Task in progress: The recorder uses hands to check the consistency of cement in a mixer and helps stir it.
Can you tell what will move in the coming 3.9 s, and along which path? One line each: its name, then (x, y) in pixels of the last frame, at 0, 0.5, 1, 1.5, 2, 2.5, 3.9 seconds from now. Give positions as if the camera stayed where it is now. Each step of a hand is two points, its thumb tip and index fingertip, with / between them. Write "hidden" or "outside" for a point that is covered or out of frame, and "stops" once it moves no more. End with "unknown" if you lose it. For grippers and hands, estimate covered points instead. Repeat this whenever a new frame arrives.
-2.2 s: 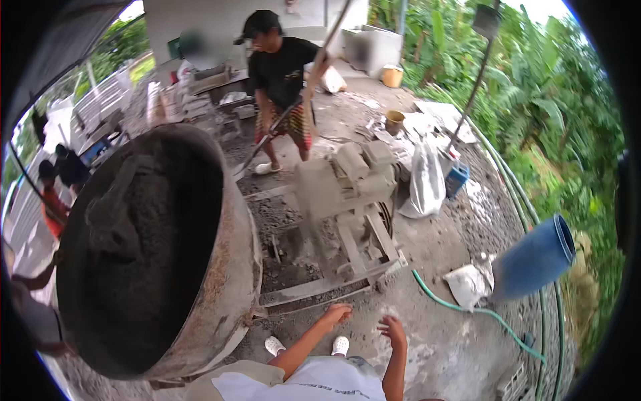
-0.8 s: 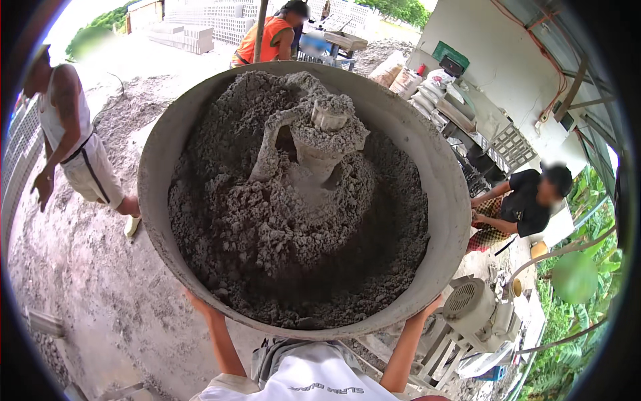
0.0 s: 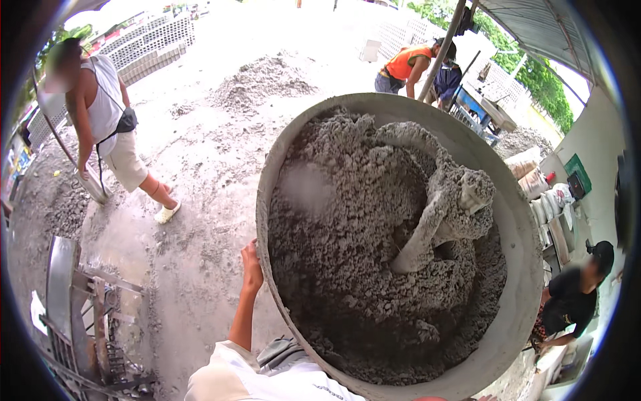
left hand: (249, 244)/(254, 240) (256, 236)/(258, 226) (239, 253)/(249, 248) (258, 260)/(266, 253) (231, 257)/(236, 253) (247, 228)/(256, 213) unknown
right hand: (459, 355)/(464, 351) (474, 365)/(490, 368) (477, 373)/(488, 373) (486, 381)/(491, 384) (458, 400)/(457, 396) (446, 393)/outside outside

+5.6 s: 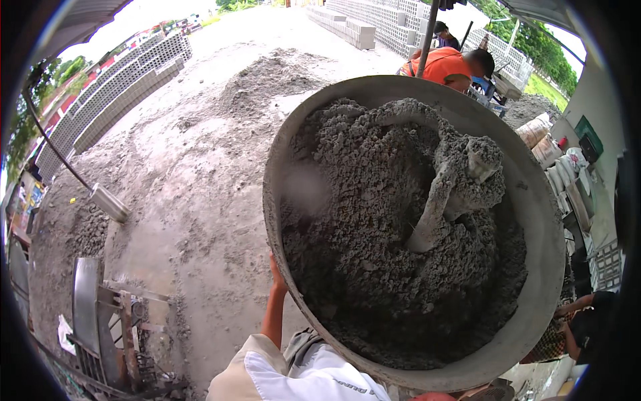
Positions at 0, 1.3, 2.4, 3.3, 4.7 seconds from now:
left hand: (255, 260)/(268, 252) (261, 194)/(251, 176) (297, 148)/(277, 126) (373, 303)/(381, 302) (397, 363)/(397, 357)
right hand: (494, 303)/(491, 292) (487, 371)/(501, 368) (486, 372)/(500, 369) (481, 376)/(498, 372) (488, 370)/(499, 371)

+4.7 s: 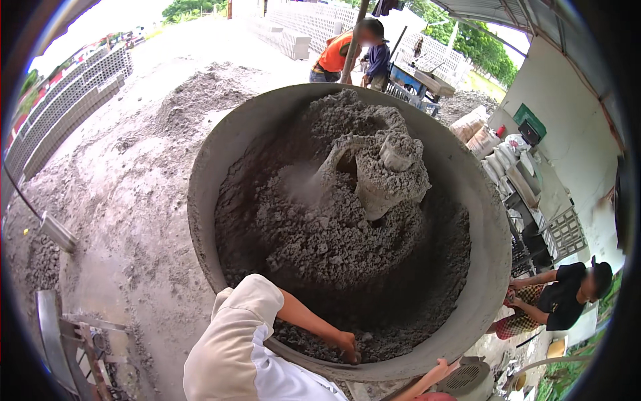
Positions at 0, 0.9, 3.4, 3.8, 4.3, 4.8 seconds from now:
gray cement-coated stone: (352, 357) hidden (365, 380) (365, 386) (387, 386) (366, 380)
left hand: (355, 360)/(354, 355) (288, 307)/(302, 295) (314, 295)/(306, 295) (307, 301)/(300, 297) (289, 295)/(288, 290) (293, 286)/(304, 280)
right hand: (450, 355)/(465, 354) (374, 281)/(381, 263) (357, 386)/(373, 374) (358, 387)/(372, 375) (369, 385)/(388, 375) (359, 385)/(375, 374)

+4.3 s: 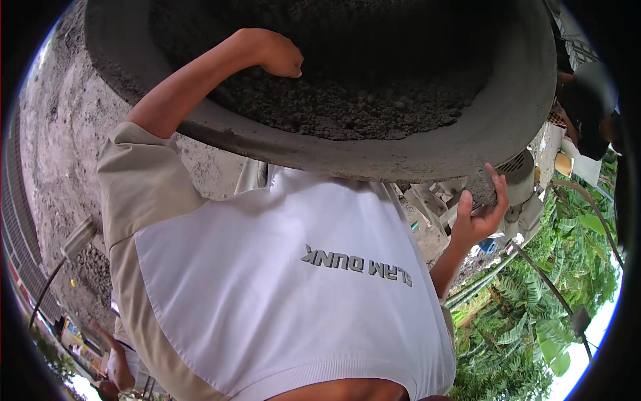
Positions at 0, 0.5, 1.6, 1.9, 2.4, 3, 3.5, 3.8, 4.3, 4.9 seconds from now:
gray cement-coated stone: (481, 190) (447, 176) (434, 186) (435, 184) (471, 185) (443, 178) (482, 177) (458, 173) (422, 175) (454, 157)
left hand: (299, 72)/(293, 67) (299, 57)/(310, 44) (296, 69)/(290, 65) (301, 73)/(299, 65) (350, 51)/(345, 50) unknown
right hand: (458, 187)/(481, 174) (439, 184)/(457, 166) (443, 197)/(459, 175) (434, 194)/(448, 176) (460, 193)/(473, 176) (443, 188)/(450, 165) (466, 184)/(484, 162) (447, 188)/(461, 165) (425, 191)/(436, 165) (441, 168)/(455, 150)

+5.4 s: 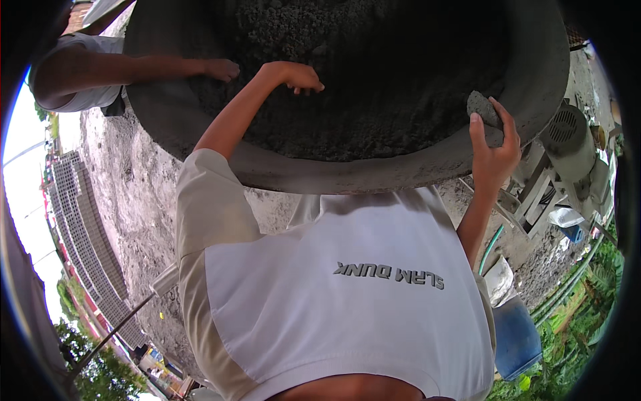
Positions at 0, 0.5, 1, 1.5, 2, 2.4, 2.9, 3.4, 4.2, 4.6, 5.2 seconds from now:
gray cement-coated stone: (484, 109) (475, 110) (480, 112) (483, 112) (470, 172) (482, 171) (501, 120) (507, 112) (507, 115) (503, 111) (499, 117)
left hand: (324, 80)/(313, 85) (331, 105)/(329, 102) (330, 110)/(331, 111) (389, 119)/(390, 115) (339, 135)/(336, 124) (331, 139)/(329, 129) (334, 125)/(334, 118) (356, 121)/(348, 119) (319, 127)/(339, 123) (328, 100)/(332, 95) (383, 115)/(387, 108)
right hand: (476, 117)/(491, 103) (468, 117)/(482, 104) (473, 120)/(487, 104) (473, 120)/(491, 106) (471, 181)/(481, 161) (484, 181)/(491, 161) (498, 128)/(500, 107) (513, 119)/(520, 101) (508, 122)/(518, 106) (504, 116)/(514, 101) (500, 123)/(507, 104)

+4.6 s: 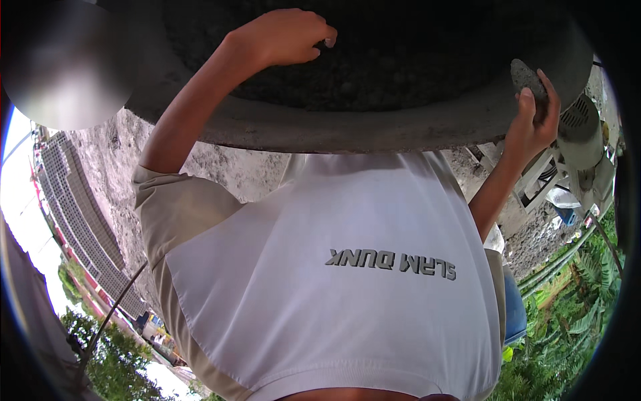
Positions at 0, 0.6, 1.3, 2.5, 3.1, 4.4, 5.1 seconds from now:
gray cement-coated stone: (528, 81) (523, 86) (520, 82) (535, 86) (529, 81) (540, 361) hidden
rough gray cement-coated stone: hidden hidden hidden (424, 100) (465, 50) (546, 299) hidden
left hand: (321, 45)/(326, 40) (383, 66)/(386, 59) (374, 63)/(377, 58) (422, 101)/(418, 93) (460, 41)/(457, 47) (538, 306)/(553, 283) (490, 229)/(497, 208)
right hand: (529, 86)/(540, 73) (523, 93)/(532, 74) (524, 90)/(533, 73) (532, 93)/(546, 81) (520, 83)/(537, 75) (530, 356)/(534, 371) (386, 255)/(387, 253)

